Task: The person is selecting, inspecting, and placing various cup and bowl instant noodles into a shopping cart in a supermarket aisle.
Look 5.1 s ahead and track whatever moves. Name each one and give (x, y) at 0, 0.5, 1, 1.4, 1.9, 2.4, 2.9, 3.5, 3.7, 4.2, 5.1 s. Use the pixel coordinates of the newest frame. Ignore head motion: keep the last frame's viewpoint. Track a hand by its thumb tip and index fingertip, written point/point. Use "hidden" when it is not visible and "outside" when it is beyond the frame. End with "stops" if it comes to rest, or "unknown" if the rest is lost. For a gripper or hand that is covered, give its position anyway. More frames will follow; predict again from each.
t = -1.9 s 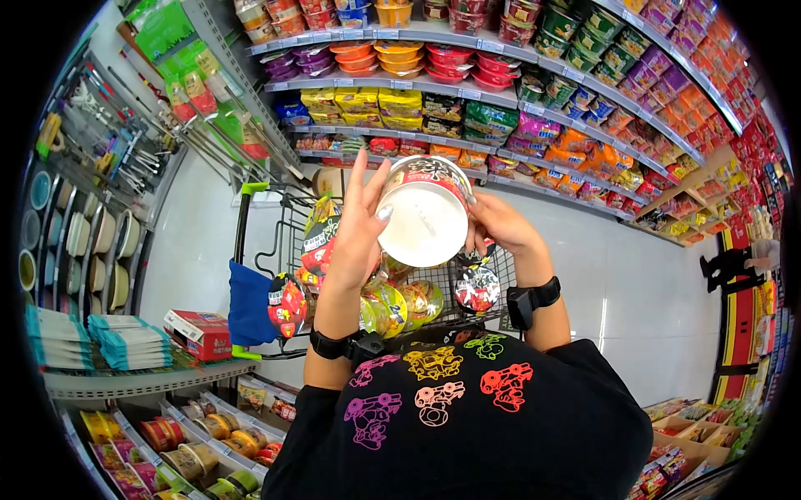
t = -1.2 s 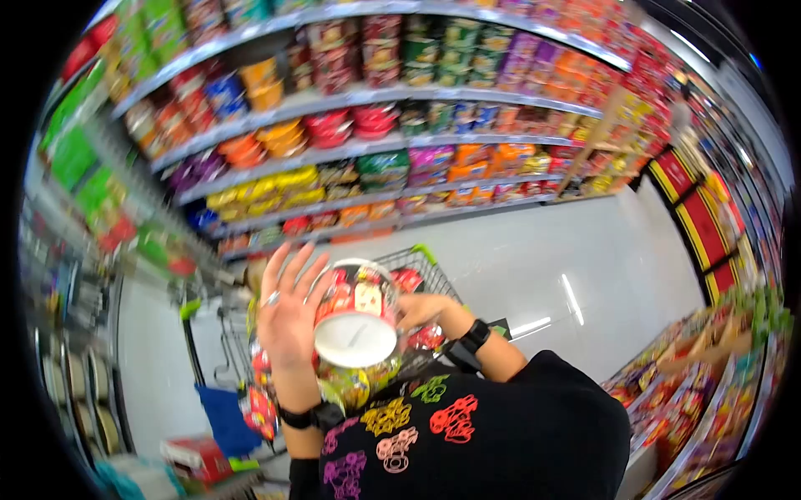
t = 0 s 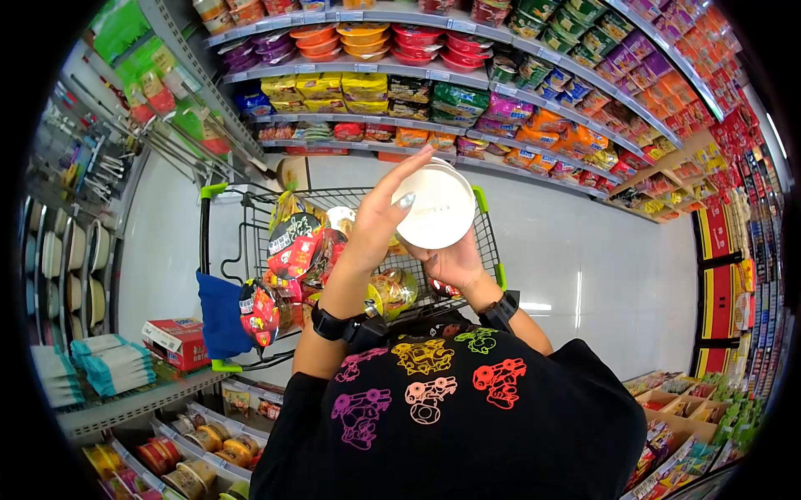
red and black noodle bowl: (433, 204) (417, 204) (390, 214) stops
red and black noodle bowl: (452, 278) (452, 278) (452, 278) (452, 278) (452, 271) (447, 275) (450, 273) (478, 253) (494, 240) (492, 198) (332, 250)
left hand: (408, 198)/(426, 154) (398, 197)/(392, 174) (361, 220)/(372, 218) (391, 240)/(392, 239) (430, 262)/(420, 272) (443, 268)/(444, 277) (436, 270)/(439, 277) (470, 260)/(462, 258) (482, 256)/(473, 241) (443, 242)/(407, 176) (271, 290)/(270, 228)
right hand: (464, 202)/(420, 199) (442, 214)/(432, 200) (402, 242)/(418, 190) (409, 243)/(429, 200) (461, 259)/(479, 245) (455, 275)/(461, 265) (462, 269)/(471, 261) (497, 258)/(511, 246) (519, 251)/(532, 237) (490, 275)/(542, 241) (388, 239)/(376, 214)

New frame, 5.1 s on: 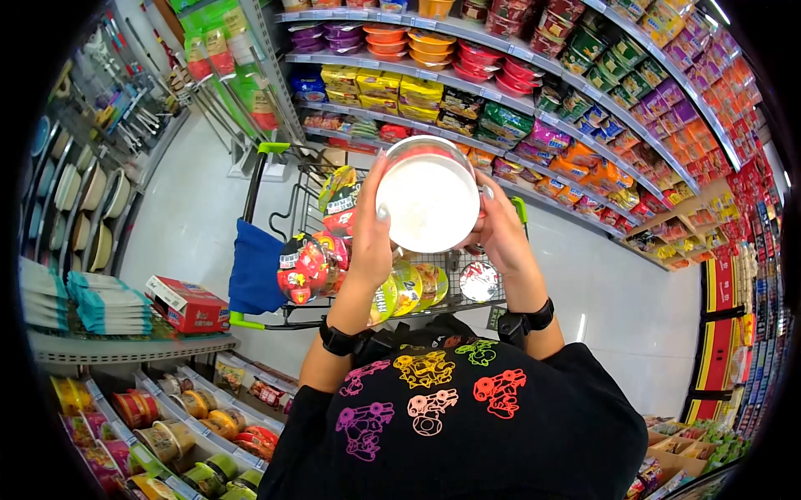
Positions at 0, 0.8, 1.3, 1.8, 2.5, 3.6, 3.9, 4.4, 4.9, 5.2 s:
red and black noodle bowl: (427, 196) (384, 231) (381, 264) (373, 281) (369, 276) (361, 292) stops
red and black noodle bowl: (484, 229) (484, 229) (484, 229) (484, 229) (484, 229) (484, 231) (481, 232) (482, 230) (502, 230) (518, 210)
left hand: (386, 203)/(387, 156) (332, 210)/(358, 185) (357, 250)/(341, 209) (361, 277)/(350, 246) (386, 283)/(379, 246) (489, 239)/(471, 240) (482, 234)/(463, 236) (493, 244)/(471, 235) (509, 273)/(480, 236) (510, 253)/(490, 198)
right hand: (486, 190)/(467, 176) (415, 255)/(409, 220) (387, 294)/(397, 232) (383, 312)/(370, 264) (404, 303)/(387, 262) (499, 238)/(508, 234) (500, 226)/(501, 227) (499, 222)/(500, 216) (533, 225)/(531, 214) (551, 229)/(563, 206)

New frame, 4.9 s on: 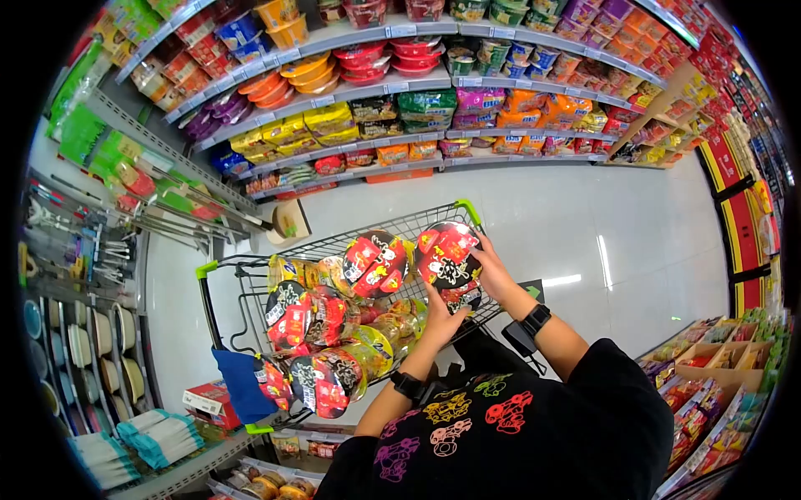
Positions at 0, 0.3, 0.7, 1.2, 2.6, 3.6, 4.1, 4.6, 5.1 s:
red and black noodle bowl: (448, 255) (443, 252) (422, 271) (407, 317) (274, 385) (249, 388) stops
left hand: (468, 307)/(423, 278) (446, 309)/(395, 265) (404, 379)/(341, 291) (363, 393)/(354, 301) (252, 453)/(206, 431) (241, 419)/(234, 411) (242, 421)/(233, 414) (236, 428)/(211, 428) (447, 288)/(441, 270)
right hand: (472, 249)/(470, 231) (475, 281)/(489, 232) (438, 332)/(502, 243) (467, 295)/(406, 306) (290, 411)/(262, 334) (275, 416)/(237, 387) (285, 420)/(249, 404) (283, 402)/(257, 398) (458, 255)/(457, 247)

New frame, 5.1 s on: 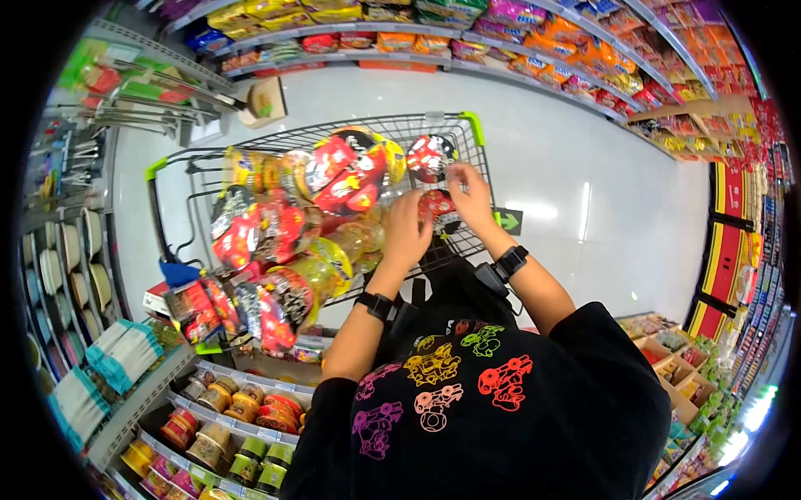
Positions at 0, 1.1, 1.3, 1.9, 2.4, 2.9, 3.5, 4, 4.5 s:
red and black noodle bowl: (438, 210) (429, 209) (431, 214) (436, 210) (429, 242) (368, 386) (289, 476) (261, 448) (264, 432)
left hand: (428, 216)/(424, 193) (425, 201)/(421, 200) (419, 209)/(422, 208) (419, 213)/(416, 222) (413, 249)/(421, 248) (335, 392)/(340, 352) outside/(243, 473) (222, 474)/(203, 424) (238, 465)/(203, 406)
right hand: (450, 179)/(451, 169) (437, 211)/(451, 203) (441, 213)/(453, 208) (443, 199)/(451, 194) (435, 237)/(431, 207) (406, 394)/(373, 413) (318, 452)/(284, 409) (299, 414)/(285, 425) (305, 411)/(316, 400)

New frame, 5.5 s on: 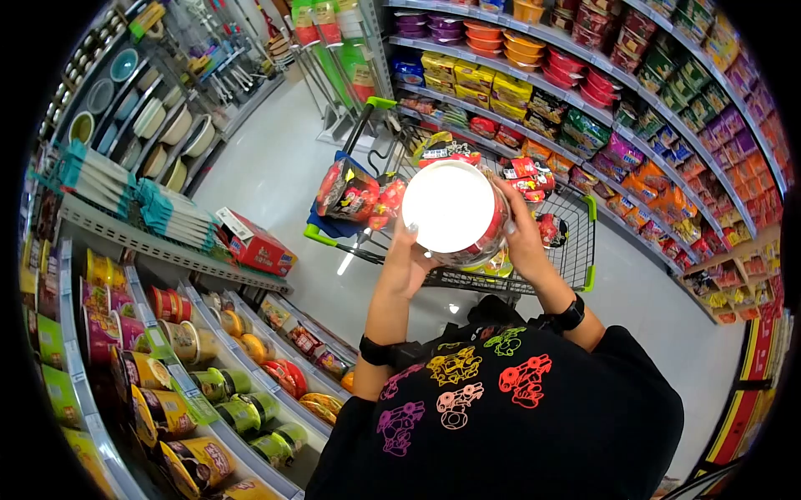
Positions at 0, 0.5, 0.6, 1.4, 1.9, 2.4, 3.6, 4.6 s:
red and black noodle bowl: (453, 212) (436, 202) (432, 191) (435, 138) (310, 177) (308, 180) (312, 146) (279, 160)
blue cloth: (333, 222) (333, 222) (333, 222) hidden hidden hidden (277, 112) (267, 118)
left hand: (414, 225)/(418, 199) (408, 218)/(398, 197) (401, 207)/(389, 186) (360, 122)/(370, 109) (344, 176)/(345, 176) (332, 177)/(331, 182) (278, 127)/(287, 123) (250, 138)/(297, 109)
right hand: (494, 223)/(498, 181) (434, 246)/(462, 155) (429, 232)/(458, 147) (467, 144)/(472, 121) (340, 166)/(316, 165) (320, 172)/(326, 164) (307, 148)/(352, 119) (289, 159)/(330, 117)

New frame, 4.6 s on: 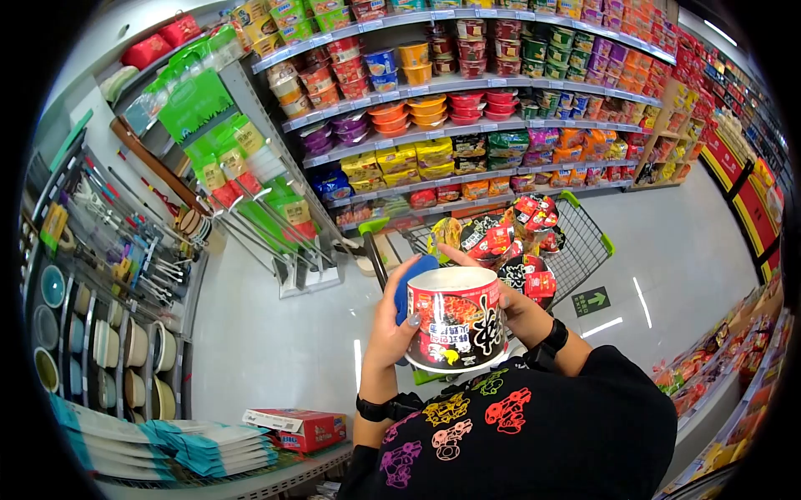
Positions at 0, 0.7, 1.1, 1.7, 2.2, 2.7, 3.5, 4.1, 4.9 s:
red and black noodle bowl: (456, 317) (451, 295) (444, 305) (473, 333) (467, 330) (434, 320) (321, 307) (340, 316) (469, 275)
blue cloth: (414, 282) (429, 234) (426, 244) (465, 269) (456, 271) (445, 240) (404, 235) (383, 282) (392, 268)
left hand: (422, 314)/(414, 259) (455, 345)/(407, 261) (446, 358)/(408, 270) (447, 374)/(449, 285) (444, 358)/(444, 282) (389, 334)/(413, 294) (291, 346)/(312, 304) (312, 354)/(327, 315) (470, 318)/(433, 254)
right hand: (505, 301)/(442, 250) (476, 330)/(471, 229) (472, 351)/(468, 234) (498, 261)/(485, 257) (476, 285)/(472, 281) (470, 205)/(461, 206) (371, 181)/(374, 175) (384, 291)/(367, 285) (501, 244)/(479, 263)

